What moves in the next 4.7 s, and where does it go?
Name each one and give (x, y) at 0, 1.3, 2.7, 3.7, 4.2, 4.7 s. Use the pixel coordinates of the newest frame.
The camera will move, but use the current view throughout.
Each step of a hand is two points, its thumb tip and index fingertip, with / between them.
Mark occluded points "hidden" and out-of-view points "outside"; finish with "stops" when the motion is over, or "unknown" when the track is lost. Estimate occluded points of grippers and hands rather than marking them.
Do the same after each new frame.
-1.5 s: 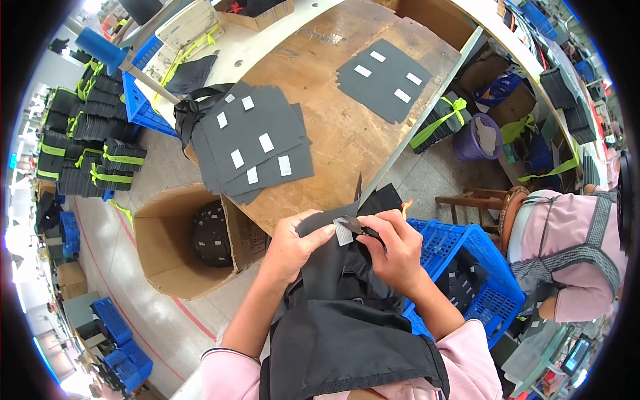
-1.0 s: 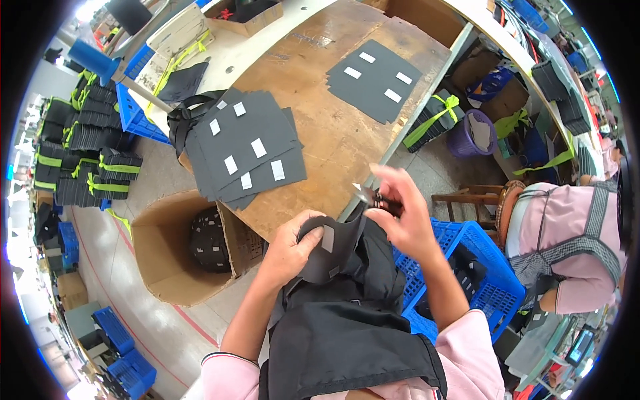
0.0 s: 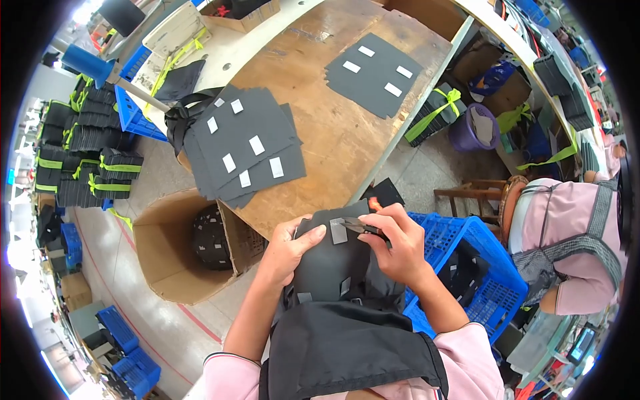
metal thread snips: (364, 228) (373, 213) (354, 238) (375, 235) (361, 238) (373, 227)
left hand: (324, 227)/(329, 224) (340, 243)/(334, 225) (334, 241)/(328, 223) (324, 220)/(315, 219) (326, 222)/(313, 220) (333, 245)/(323, 217)
right hand: (362, 233)/(367, 219) (364, 217)/(369, 199) (354, 243)/(356, 228) (367, 243)/(378, 220) (360, 245)/(360, 230) (363, 229)/(363, 217)

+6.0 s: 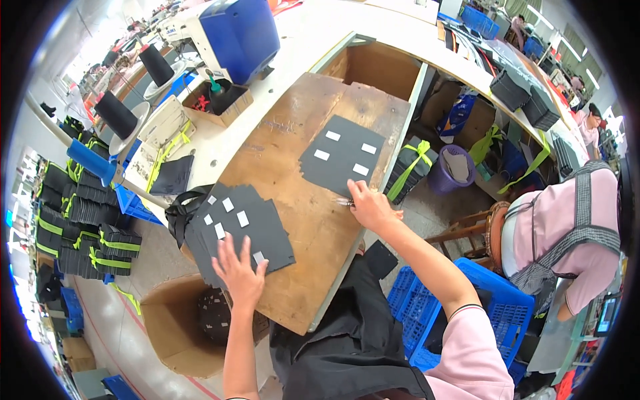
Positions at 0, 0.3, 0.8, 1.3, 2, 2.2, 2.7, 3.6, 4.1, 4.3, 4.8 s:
metal thread snips: (349, 203) (358, 183) (339, 319) (352, 305) (355, 314) (354, 313) (351, 309) (358, 295) (353, 303) (356, 313) (352, 301)
dark gray fabric panel with white patches: (344, 156) (345, 152) (336, 298) (321, 317) (318, 328) (317, 331) (317, 331) (314, 334) (315, 335) (316, 335) (313, 327)
left hand: (263, 264)/(245, 239) (267, 250)/(246, 231) (312, 286)/(312, 280) (320, 303)/(309, 290) (321, 315)/(318, 291) (323, 318)/(320, 291) (320, 317)/(319, 293) (325, 315)/(327, 312) (323, 313)/(326, 311) (323, 315)/(327, 313) (314, 302)/(316, 297)
right hand: (353, 201)/(355, 192) (358, 184)/(357, 178) (338, 322)/(326, 307) (351, 312)/(352, 298) (357, 318)/(356, 307) (355, 319)/(354, 306) (354, 314)/(353, 305) (354, 303)/(356, 286) (349, 315)/(350, 301) (356, 319)/(356, 307) (353, 304)/(352, 296)

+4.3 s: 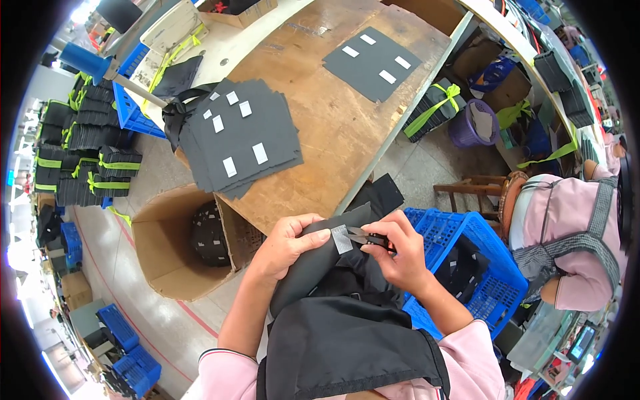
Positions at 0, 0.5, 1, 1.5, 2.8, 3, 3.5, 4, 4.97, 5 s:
metal thread snips: (368, 238) (365, 222) (334, 207) (354, 211) (343, 220) (349, 202) (358, 221) (385, 163) (342, 235) (343, 238)
dark gray fabric panel with white patches: (316, 258) (315, 248) (281, 228) (320, 226) (312, 254) (317, 240) (316, 241) (276, 193) (249, 132) (249, 132)
dark gray fabric panel with white patches: (373, 64) (373, 64) (373, 64) (373, 64) (373, 64) (373, 64) (373, 64) (373, 64) (356, 206) (353, 208)
left hand: (329, 233)/(333, 233) (321, 216)/(323, 210) (252, 230)/(247, 205) (288, 215)/(277, 187) (301, 221)/(309, 222) (300, 211)/(307, 209) (311, 219)/(316, 215) (252, 174)/(247, 160) (315, 183)/(316, 176) (316, 189)/(318, 181)
right hand: (366, 246)/(369, 230) (365, 227)/(366, 216) (323, 204)/(313, 206) (334, 213)/(337, 211) (344, 229)/(343, 214) (343, 219)/(332, 192) (352, 229)/(356, 208) (375, 169)/(384, 150) (332, 255)/(322, 245) (329, 261)/(319, 249)

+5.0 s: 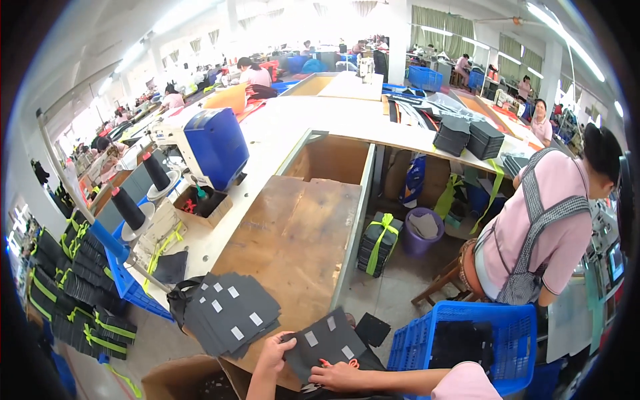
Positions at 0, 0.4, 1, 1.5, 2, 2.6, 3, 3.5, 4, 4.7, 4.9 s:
metal thread snips: (328, 366) (316, 335) (324, 360) (324, 357) (326, 352) (327, 337) (327, 350) (327, 349) (341, 339) (329, 354) (325, 351)
dark gray fabric panel with white patches: (324, 343) (314, 370) (305, 375) (304, 373) (306, 374) (304, 370) (303, 368) (305, 368) (294, 348) (303, 362) (302, 363)
left hand: (295, 339)/(295, 334) (297, 348)/(297, 348) (297, 353)/(301, 360) (296, 352)/(300, 363) (298, 352)/(303, 358) (297, 356)/(298, 350) (295, 356)/(295, 347) (298, 357)/(297, 348) (268, 357)/(264, 347) (307, 359)/(306, 355) (309, 360)/(308, 355)
right hand: (323, 385)/(312, 379) (309, 339)/(314, 334) (330, 366)/(324, 354) (330, 362)/(325, 353) (328, 356)/(323, 345) (324, 344)/(324, 330) (331, 355)/(326, 343) (331, 352)/(328, 343) (331, 344)/(332, 347) (331, 360)/(327, 345) (329, 356)/(324, 343)

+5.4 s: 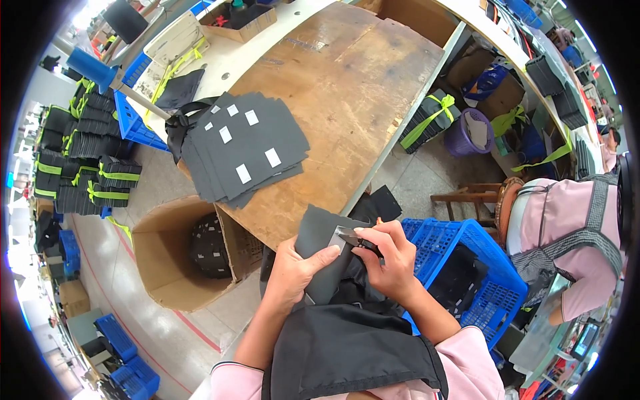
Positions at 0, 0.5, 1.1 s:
metal thread snips: (358, 241) (356, 235) (360, 220)
left hand: (337, 248)/(334, 238) (338, 247)/(336, 238) (332, 234)/(321, 227)
right hand: (357, 246)/(361, 230) (358, 242)/(360, 228) (340, 233)/(345, 218)

